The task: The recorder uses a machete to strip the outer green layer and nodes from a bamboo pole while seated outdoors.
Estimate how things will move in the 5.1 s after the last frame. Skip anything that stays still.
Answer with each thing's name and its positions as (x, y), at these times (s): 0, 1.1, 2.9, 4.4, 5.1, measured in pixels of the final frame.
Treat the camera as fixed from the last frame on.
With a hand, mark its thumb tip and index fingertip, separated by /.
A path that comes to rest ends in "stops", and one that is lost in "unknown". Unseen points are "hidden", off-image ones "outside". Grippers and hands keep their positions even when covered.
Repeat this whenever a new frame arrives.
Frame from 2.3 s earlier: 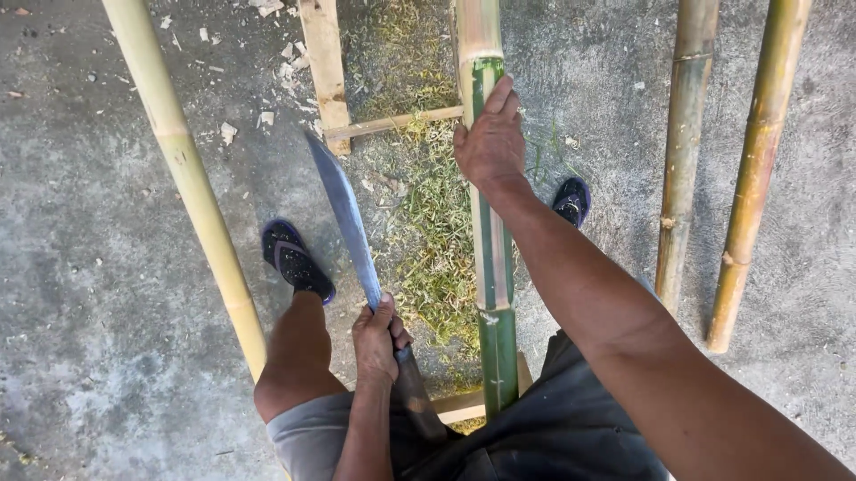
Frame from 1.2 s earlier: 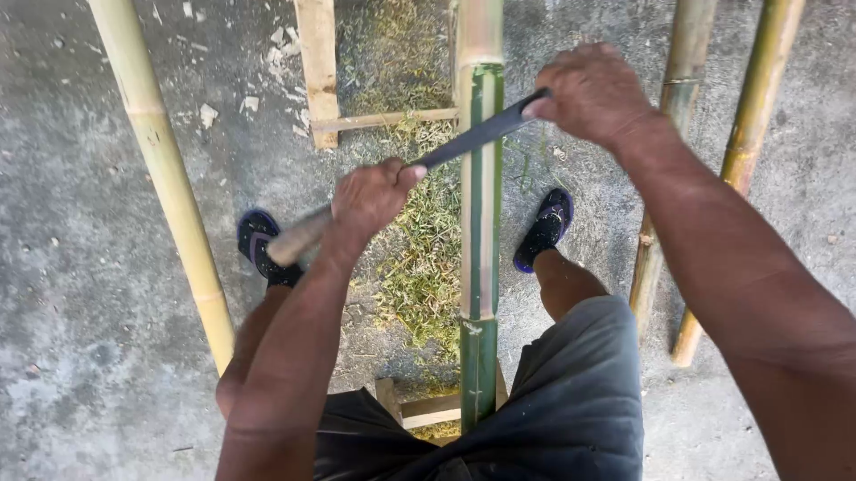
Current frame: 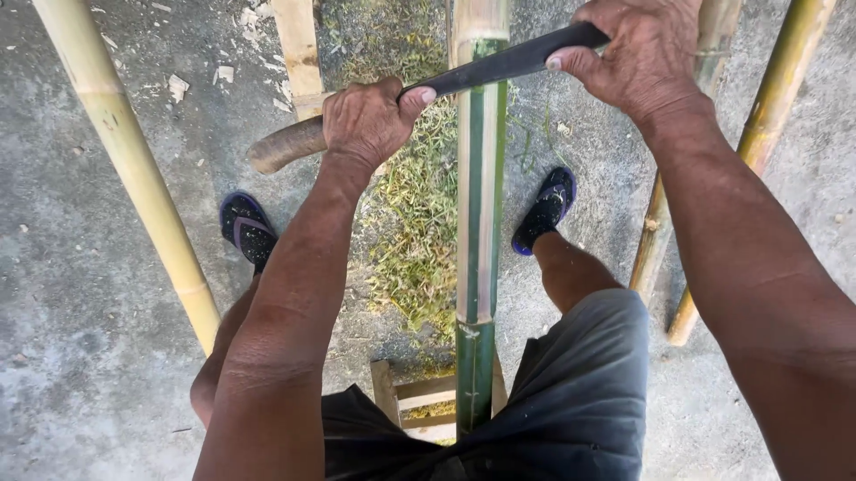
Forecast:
machete with wooden handle: (439, 84) (422, 295) (425, 71) (422, 179) (429, 315)
left hand: (430, 95)/(399, 111) (410, 302)/(377, 309) (403, 87)/(365, 102) (404, 188)/(371, 197) (416, 325)/(389, 326)
right hand: (555, 67)/(579, 41) (517, 303)/(542, 274) unknown

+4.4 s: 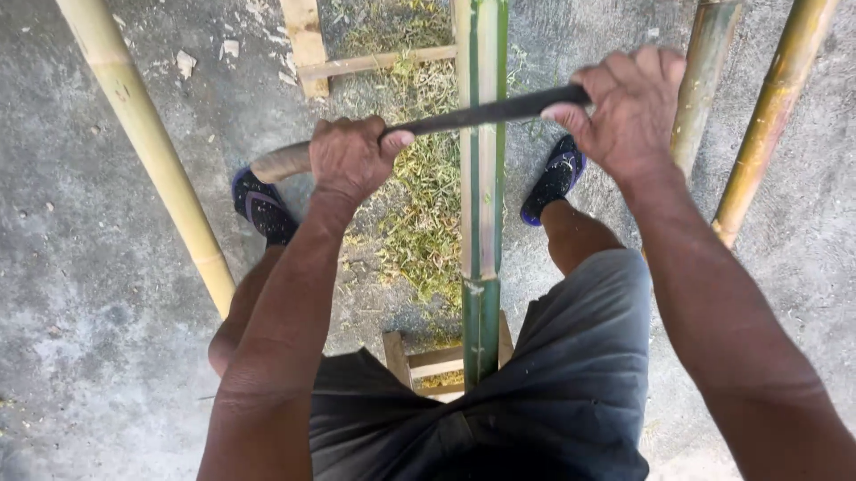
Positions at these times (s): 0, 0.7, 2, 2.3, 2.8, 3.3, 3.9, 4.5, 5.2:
machete with wooden handle: (428, 126) (435, 266) (453, 49) (449, 141) (448, 249) (449, 261) (449, 260) (447, 236) (443, 217)
left hand: (409, 135)/(376, 149) (422, 276)/(396, 279) (444, 58)/(413, 76) (438, 150)/(411, 165) (439, 256)/(409, 263) (443, 258)/(412, 272) (440, 264)/(412, 273) (439, 257)/(411, 261) (444, 237)/(411, 248)
right hand: (545, 122)/(581, 85) (536, 273)/(563, 250) (581, 36)/(607, 7) (562, 137)/(596, 106) (542, 261)/(572, 237) (546, 248)/(572, 224) (548, 251)/(562, 227) (553, 252)/(557, 226) (558, 221)/(571, 211)

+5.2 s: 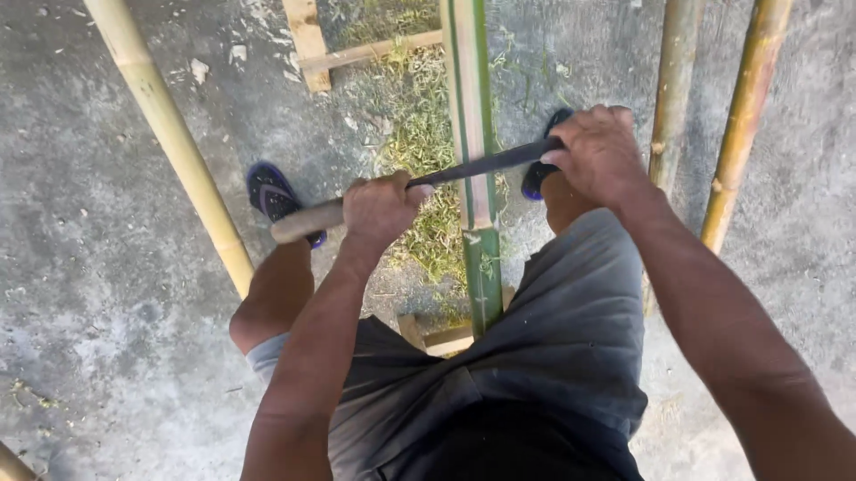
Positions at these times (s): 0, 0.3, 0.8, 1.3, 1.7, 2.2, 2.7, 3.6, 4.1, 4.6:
machete with wooden handle: (431, 179) (436, 197) (432, 176) (440, 205) (398, 221) (378, 195) (396, 185) (403, 141) outside outside
left hand: (433, 197)/(403, 212) (434, 209)/(405, 225) (437, 192)/(409, 205) (440, 221)/(418, 232) (408, 240)/(407, 256) (383, 219)/(390, 242) (400, 199)/(401, 226) (390, 151)/(383, 183) outside outside
right hand: (542, 175)/(555, 166) (546, 175)/(556, 169) (545, 165)/(553, 152) (546, 183)/(548, 153) (439, 263)/(484, 223) (447, 246)/(503, 211) (444, 240)/(457, 206) (483, 141)/(521, 72) outside outside

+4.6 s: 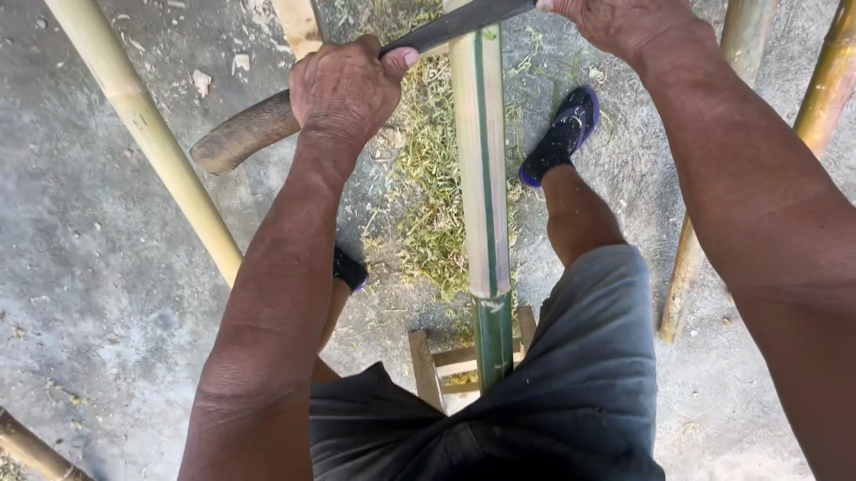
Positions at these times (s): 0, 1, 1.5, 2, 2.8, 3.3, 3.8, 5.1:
machete with wooden handle: (408, 44) (435, 260) (434, 233) (407, 42) (448, 322) (415, 103) (410, 83) (410, 53)
left hand: (410, 54)/(375, 65) (442, 273)/(406, 286) (441, 244)/(401, 257) (417, 52)/(371, 64) (455, 329)/(420, 342) (410, 110)/(370, 134) (403, 91)/(370, 106) (423, 71)/(379, 84)
right hand: (555, 12)/outside (538, 237)/(566, 209) (546, 217)/(569, 182) (545, 29)/(556, 18) (551, 295)/(576, 265) (545, 85)/(576, 55) (540, 69)/(568, 46) unknown

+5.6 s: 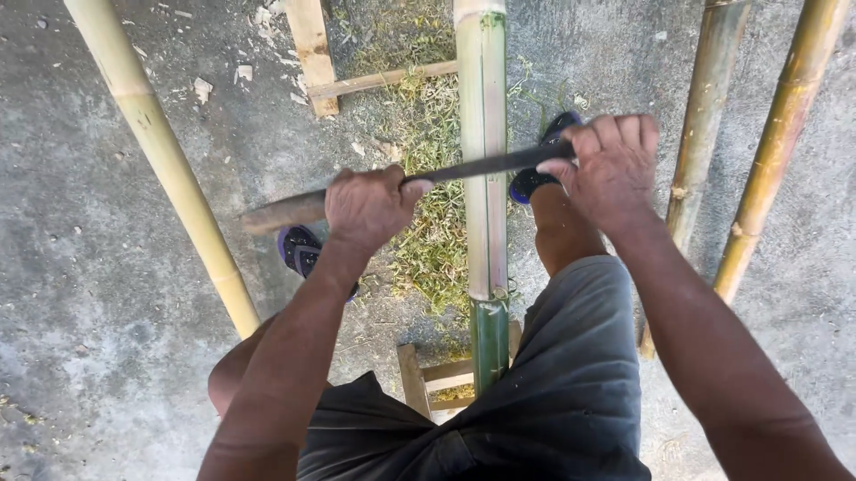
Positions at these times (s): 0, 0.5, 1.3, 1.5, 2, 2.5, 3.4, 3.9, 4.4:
machete with wooden handle: (428, 176) (420, 55) (415, 25) (432, 137) (419, 72) (440, 202) (430, 132) (442, 270) (428, 181)
left hand: (427, 177)/(393, 199) (413, 66)/(382, 86) (412, 39)/(376, 54) (419, 133)/(386, 161) (413, 87)/(382, 102) (436, 212)/(401, 228) (424, 143)/(389, 159) (439, 281)/(404, 292) (424, 195)/(392, 210)
right hand: (539, 160)/(573, 130) (538, 36)/(563, 12) unknown

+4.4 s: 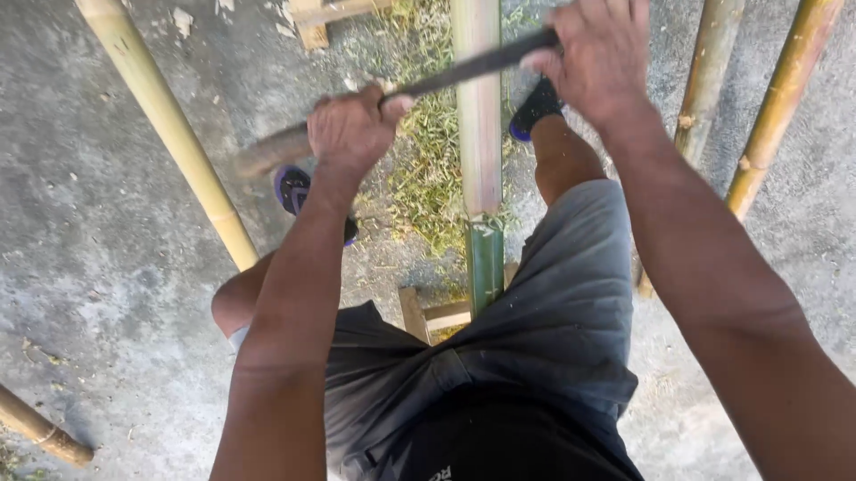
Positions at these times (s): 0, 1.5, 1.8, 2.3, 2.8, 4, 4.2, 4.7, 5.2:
machete with wooden handle: (415, 90) (431, 168) (428, 162) (448, 190) (451, 199) (461, 159) (461, 169) (461, 197) (457, 160)
left hand: (411, 104)/(381, 127) (422, 178)/(391, 190) (418, 176)/(388, 185) (435, 189)/(406, 198) (442, 195)/(414, 204) (452, 188)/(427, 193) (448, 185)/(422, 192) (440, 195)/(426, 188) (448, 183)/(426, 193)
right hand: (532, 74)/(556, 39) (523, 160)/(545, 134) (514, 191)/(563, 146) (462, 278)/(492, 250) (461, 278)/(492, 250) (467, 276)/(498, 246) stops

